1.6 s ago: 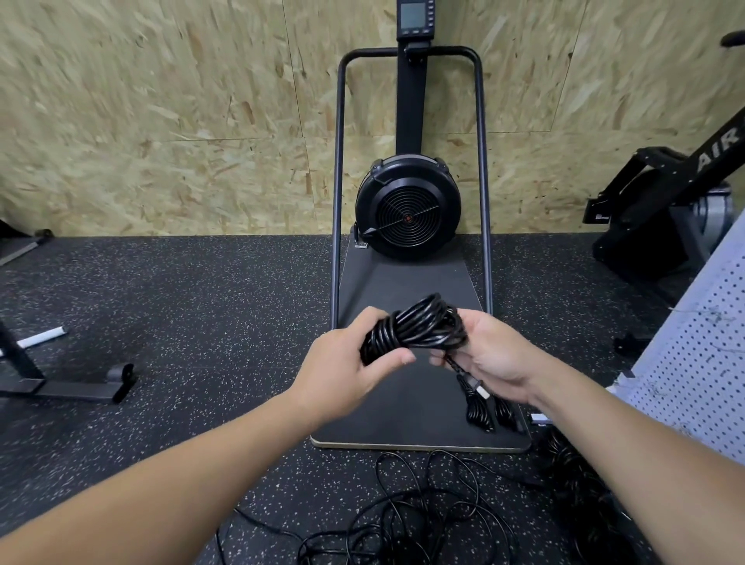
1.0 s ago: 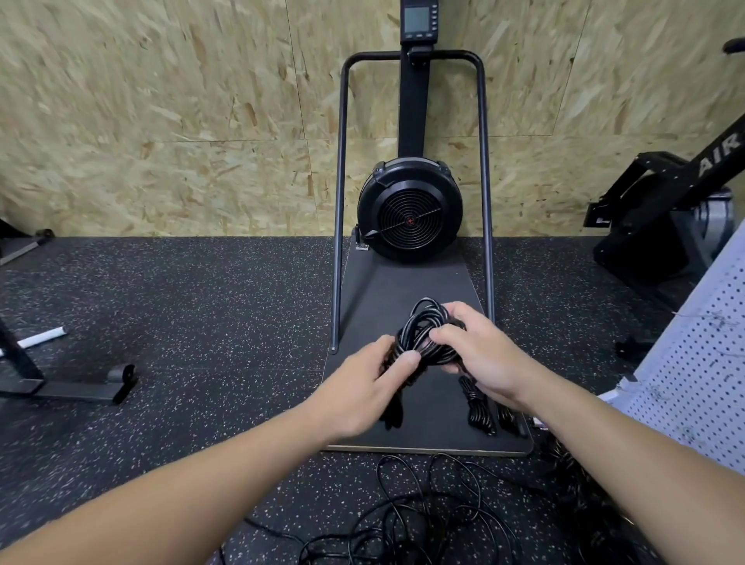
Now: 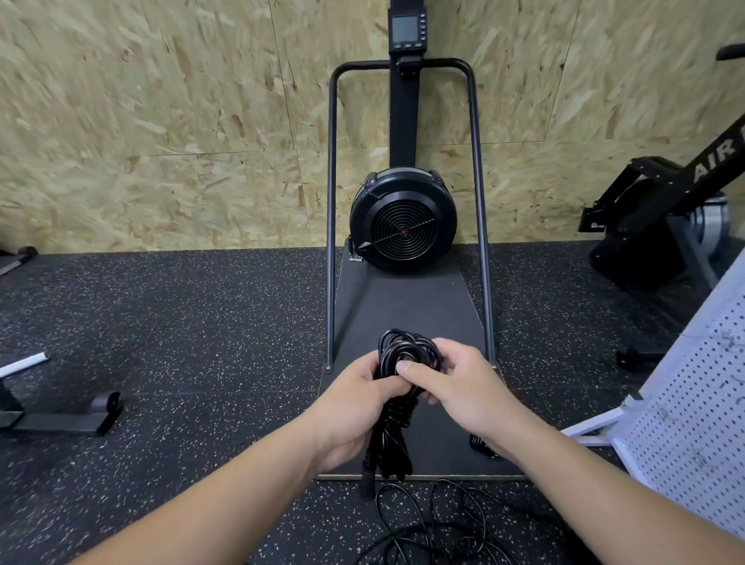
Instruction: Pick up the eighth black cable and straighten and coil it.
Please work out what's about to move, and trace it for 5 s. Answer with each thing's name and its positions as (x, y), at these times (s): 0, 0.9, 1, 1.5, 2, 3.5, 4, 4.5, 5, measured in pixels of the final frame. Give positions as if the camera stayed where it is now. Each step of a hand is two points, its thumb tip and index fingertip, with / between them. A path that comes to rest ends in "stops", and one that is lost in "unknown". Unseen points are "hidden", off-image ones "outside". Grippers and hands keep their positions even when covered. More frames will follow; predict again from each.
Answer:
bundled black power cable: (396, 398) (368, 363) (372, 363) (385, 359) (379, 376) (383, 378) (401, 380) (429, 390) (437, 400)
left hand: (411, 385)/(426, 374) (359, 339)/(368, 348) (363, 338)/(371, 348) (382, 334)/(395, 337) (371, 326)/(402, 368) (375, 323)/(405, 349) (392, 324)/(432, 373) (437, 369)/(446, 375) (463, 420)/(455, 389)
right hand: (401, 363)/(405, 361) (414, 344)/(398, 341) (415, 338)/(398, 341) (418, 325)/(402, 324) (405, 365)/(398, 379) (393, 364)/(397, 326) (415, 311)/(414, 316) (434, 310)/(445, 326) (439, 306)/(448, 322)

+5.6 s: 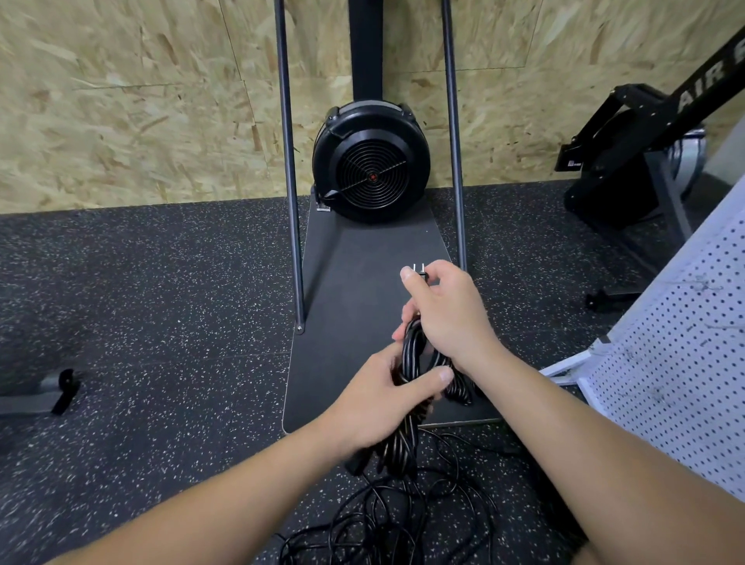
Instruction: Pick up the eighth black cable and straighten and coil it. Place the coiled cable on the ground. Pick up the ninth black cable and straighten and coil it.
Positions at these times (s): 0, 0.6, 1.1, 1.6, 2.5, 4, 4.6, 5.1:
bundled black power cable: (407, 388) (434, 356) (419, 330) (418, 336) (414, 387) stops
loose black power cable: (398, 508) (398, 508) (398, 508) (398, 508) (376, 514) outside (335, 514) (321, 492)
left hand: (446, 372)/(435, 369) (427, 385)/(430, 362) (418, 344)/(407, 334) (418, 374)/(425, 357) (375, 454)/(379, 450) (369, 427)/(381, 398) (333, 340)/(342, 349) (321, 309)/(330, 308)
right hand: (410, 272)/(426, 295) (430, 260)/(437, 282) (441, 356)/(432, 349) (426, 375)/(428, 362) (405, 453)/(396, 444) (394, 279)/(378, 300) (383, 372)/(366, 353) (336, 421)/(332, 421)

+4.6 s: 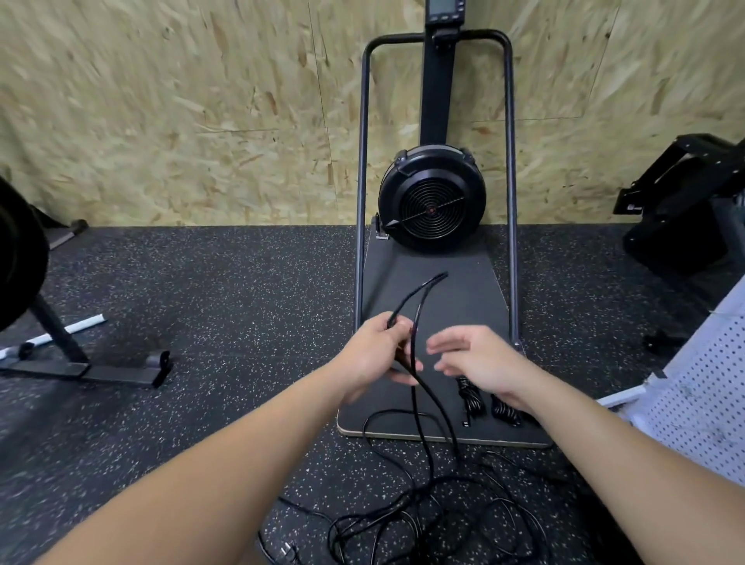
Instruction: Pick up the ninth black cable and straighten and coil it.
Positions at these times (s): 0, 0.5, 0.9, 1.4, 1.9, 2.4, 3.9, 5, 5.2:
loose black power cable: (421, 419) (416, 410) (430, 387) (421, 384) (414, 391) (433, 386) (386, 400) (440, 391) (422, 396)
left hand: (407, 326)/(412, 337) (399, 301)/(403, 304) (427, 355)/(436, 342) (414, 323)/(417, 332) (403, 306)/(406, 313) (433, 346)/(440, 341) (399, 295)/(396, 308) (451, 375)/(454, 379) (419, 329)/(420, 334)
right hand: (444, 360)/(430, 344) (404, 392)/(400, 392) (441, 298)/(437, 295) (440, 343)/(424, 329) (413, 367)/(404, 378) (437, 306)/(434, 323) (387, 375)/(384, 368) (455, 280)/(435, 280) (444, 329)/(432, 317)

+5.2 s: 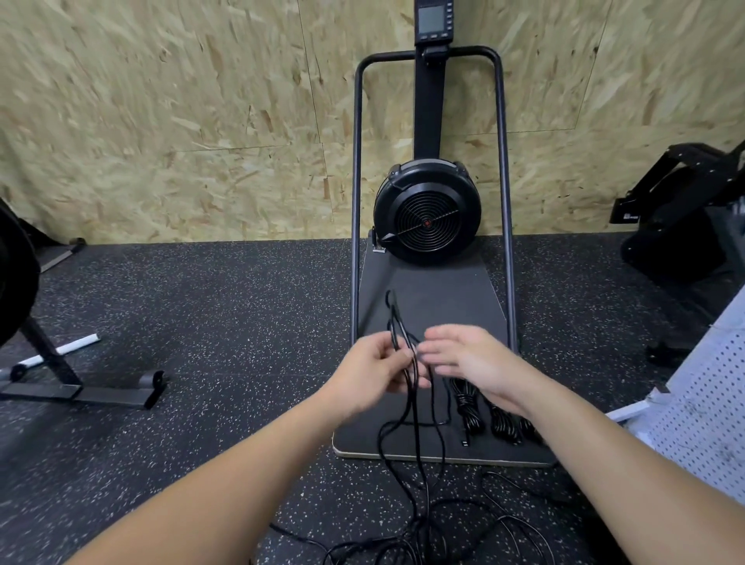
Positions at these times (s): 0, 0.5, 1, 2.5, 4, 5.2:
loose black power cable: (414, 419) (400, 416) (418, 410) (405, 426) (392, 435) (419, 451)
left hand: (409, 350)/(411, 356) (395, 327)/(396, 328) (420, 388)/(418, 375) (356, 316)/(364, 322) (363, 310)/(363, 303) (450, 412)/(456, 409)
right hand: (435, 349)/(424, 337) (400, 386)/(392, 390) (438, 298)/(433, 300) (411, 389)/(402, 389) (400, 375)/(387, 384) (415, 319)/(406, 308)

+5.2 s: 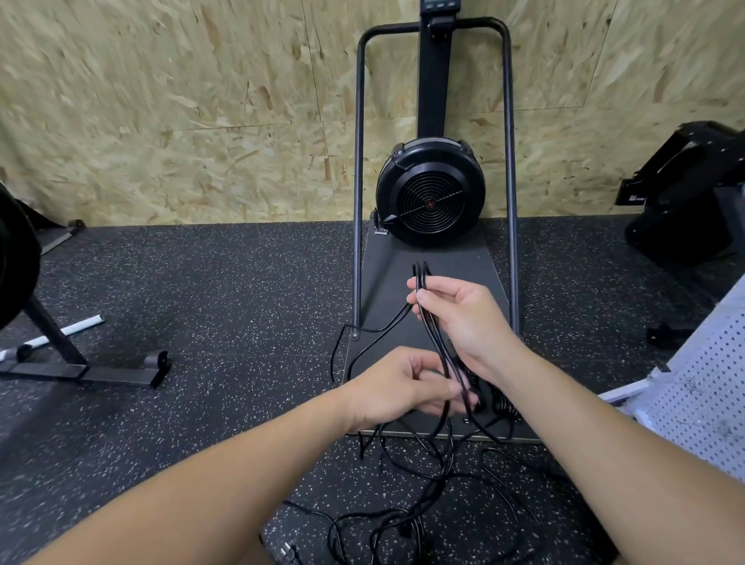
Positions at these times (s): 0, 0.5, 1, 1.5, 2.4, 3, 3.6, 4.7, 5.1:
loose black power cable: (425, 425) (388, 417) (384, 423) (408, 430) (383, 430) (398, 427) (401, 432) (400, 435) (392, 440)
left hand: (456, 387)/(462, 384) (384, 306)/(390, 310) (383, 309)/(389, 302) (414, 364)/(429, 360) (389, 305)/(394, 309) (412, 375)/(427, 357) (408, 323)/(415, 322) (392, 379)/(396, 388) (379, 352)/(372, 360)
right hand: (421, 296)/(412, 286) (415, 327)/(400, 353) (402, 350)/(390, 354) (428, 297)/(414, 298) (410, 328)/(400, 352) (425, 313)/(412, 310) (419, 344)/(415, 342) (434, 302)/(427, 314) (434, 330)/(457, 333)

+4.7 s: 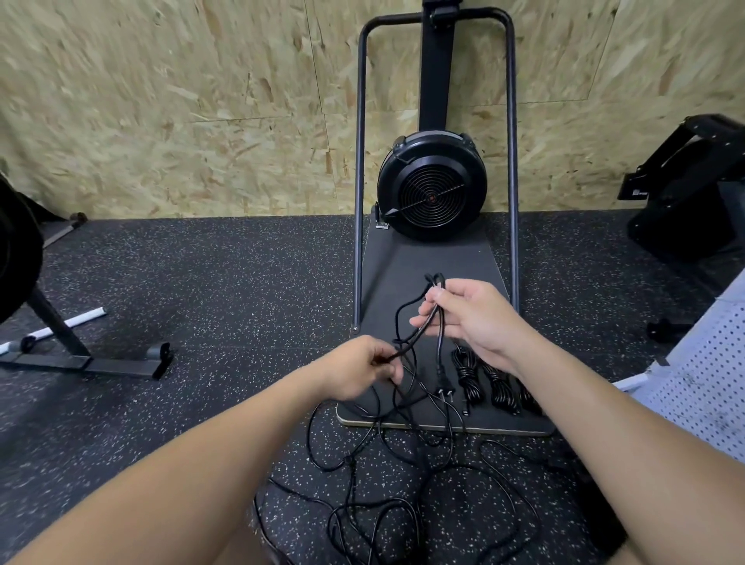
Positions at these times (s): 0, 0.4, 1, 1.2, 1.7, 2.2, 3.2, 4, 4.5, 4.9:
loose black power cable: (398, 425) (391, 430) (394, 422) (395, 418) (391, 408) (381, 404) (396, 405) (417, 381) (420, 375) (425, 371)
left hand: (391, 370)/(395, 379) (379, 344)/(372, 352) (404, 319)/(410, 319) (419, 320)/(434, 340) (396, 291)/(408, 291) (362, 278)/(369, 279) (400, 293)/(412, 318) (447, 341)/(433, 348) (458, 358)/(451, 371) (456, 356)/(464, 349)
right hand: (433, 294)/(426, 306) (434, 322)/(456, 325) (427, 302)/(419, 302) (433, 295)/(428, 290) (412, 378)/(398, 357) (407, 377)/(422, 391) (421, 333)/(423, 304) (451, 273)/(447, 278) (451, 261)/(440, 289) (447, 247)/(445, 265)

